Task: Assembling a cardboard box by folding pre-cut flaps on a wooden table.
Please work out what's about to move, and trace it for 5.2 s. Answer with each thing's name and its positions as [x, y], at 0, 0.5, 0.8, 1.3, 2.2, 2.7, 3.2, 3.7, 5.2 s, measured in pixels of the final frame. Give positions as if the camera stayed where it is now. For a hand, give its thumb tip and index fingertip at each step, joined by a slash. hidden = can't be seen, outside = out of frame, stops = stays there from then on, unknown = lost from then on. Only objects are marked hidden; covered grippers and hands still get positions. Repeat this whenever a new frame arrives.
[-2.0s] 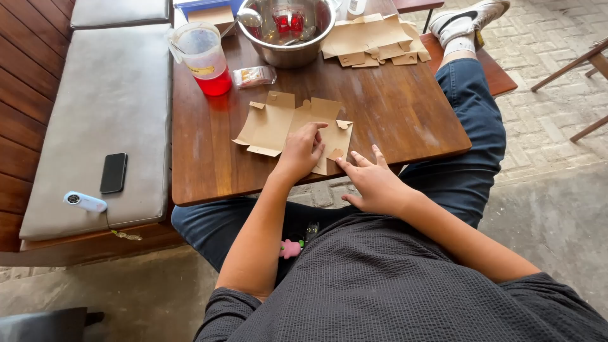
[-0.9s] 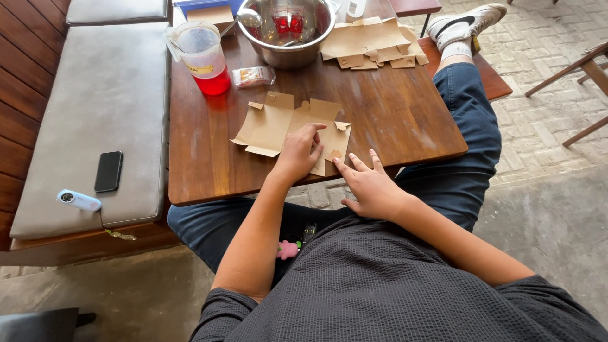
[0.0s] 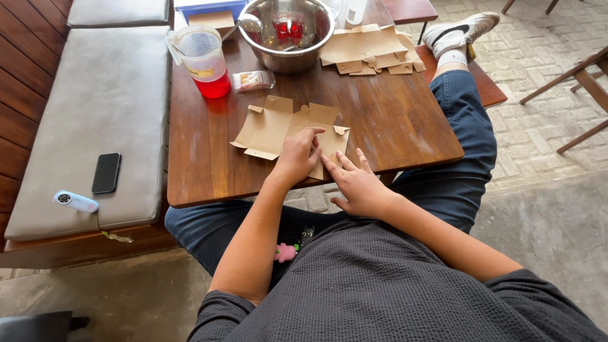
right hand: [334, 201]/[326, 159] [344, 200]/[337, 167] [341, 195]/[331, 161] [346, 194]/[328, 159] [351, 198]/[340, 165] [339, 199]/[329, 162] [347, 200]/[341, 167] [340, 201]/[329, 161] [350, 202]/[342, 166]

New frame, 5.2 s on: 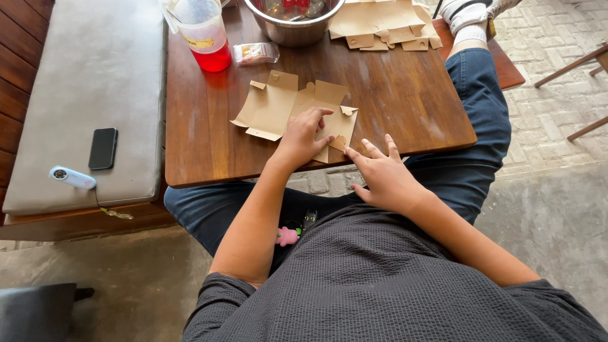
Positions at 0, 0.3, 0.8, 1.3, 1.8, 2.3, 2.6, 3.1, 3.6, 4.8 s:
left hand: [330, 140]/[332, 114] [330, 138]/[331, 115] [330, 138]/[332, 114] [330, 138]/[332, 115] [330, 137]/[331, 114] [331, 137]/[332, 114] [332, 133]/[334, 112] [124, 115]/[122, 105] [134, 145]/[94, 140] [330, 130]/[329, 118]
right hand: [355, 187]/[348, 149] [349, 184]/[342, 148] [344, 180]/[334, 142] [355, 183]/[348, 150] [347, 179]/[338, 143] [346, 180]/[338, 145] [351, 179]/[347, 147] [351, 163]/[339, 147] [353, 170]/[339, 161] [359, 160]/[349, 148]

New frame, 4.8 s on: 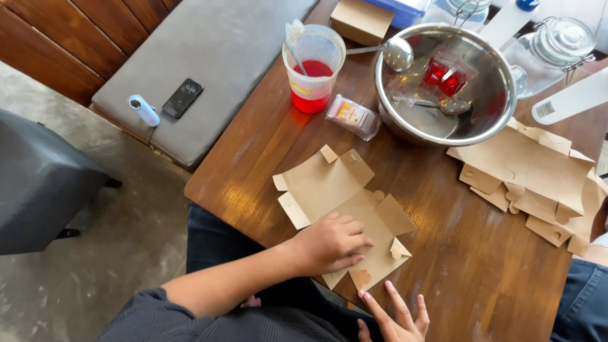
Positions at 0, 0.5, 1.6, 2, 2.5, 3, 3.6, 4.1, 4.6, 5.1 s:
light blue handheld fan: [144, 110] [144, 110] [144, 110] [144, 110] [144, 110] [144, 110] [144, 110] [144, 110] [144, 203] [114, 192]
left hand: [361, 257]/[369, 245] [358, 252]/[367, 250] [363, 251]/[364, 248] [359, 251]/[361, 249] [356, 250]/[360, 247] [253, 214]/[263, 209] [172, 233]/[164, 229] [163, 218]/[155, 223] [175, 208]/[165, 205] [136, 192]/[128, 185]
right hand: [365, 312]/[365, 293] [353, 306]/[353, 282] [346, 314]/[351, 286] [344, 314]/[349, 289] [341, 314]/[349, 283] [340, 312]/[346, 282] [353, 297]/[354, 282] [336, 308]/[342, 278] [326, 307]/[332, 278] [329, 305]/[336, 280]

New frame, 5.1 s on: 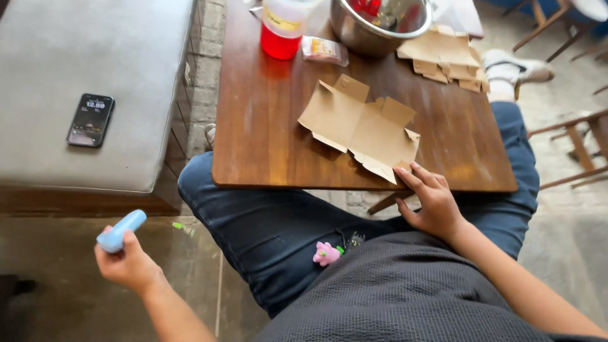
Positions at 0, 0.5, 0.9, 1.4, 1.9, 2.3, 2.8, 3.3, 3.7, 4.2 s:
light blue handheld fan: [122, 231] [84, 110] [218, 93] [247, 91] [222, 86] [270, 90] [282, 87] [273, 82] [277, 82] [250, 87]
left hand: [127, 234]/[110, 231] [71, 95]/[74, 98] [204, 88]/[216, 82] [234, 88]/[258, 92] [245, 84]/[219, 83] [290, 89]/[265, 90] [294, 97]/[272, 79] [275, 103]/[264, 76] [271, 102]/[267, 75] [261, 82]/[251, 77]
right hand: [399, 199]/[402, 171] [403, 197]/[404, 170] [404, 194]/[405, 165] [410, 195]/[415, 166] [404, 191]/[410, 165] [409, 191]/[412, 166] [417, 189]/[419, 171] stops

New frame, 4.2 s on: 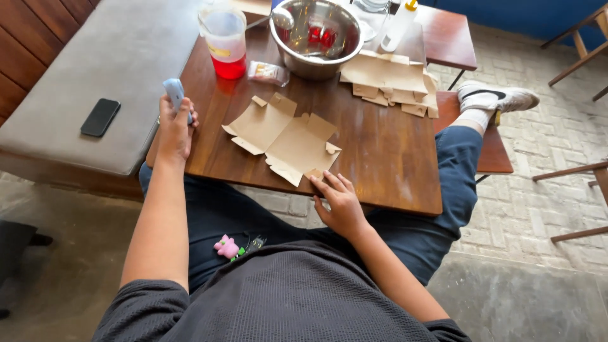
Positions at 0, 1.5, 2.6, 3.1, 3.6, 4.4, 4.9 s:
light blue handheld fan: [178, 100] [163, 103] [141, 114] [143, 107] [165, 109] [141, 121] [143, 119]
left hand: [186, 97]/[181, 93] [158, 98]/[177, 99] [126, 106]/[146, 104] [126, 99]/[148, 96] [147, 96]/[176, 100] [123, 112]/[138, 106] [124, 111]/[143, 107]
right hand: [318, 196]/[311, 178] [315, 201]/[310, 181] [306, 200]/[307, 175] [315, 202]/[314, 181] [307, 201]/[308, 176] [314, 200]/[314, 182] [307, 198]/[306, 175]

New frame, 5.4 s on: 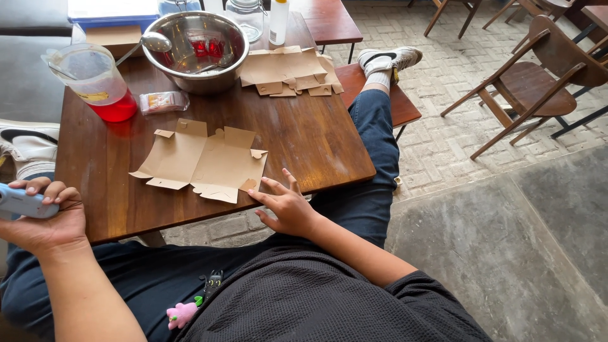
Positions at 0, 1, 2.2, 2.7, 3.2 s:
light blue handheld fan: [25, 201] [48, 184] hidden hidden [38, 304]
left hand: outside/[18, 187] [17, 181]/[50, 172] unknown

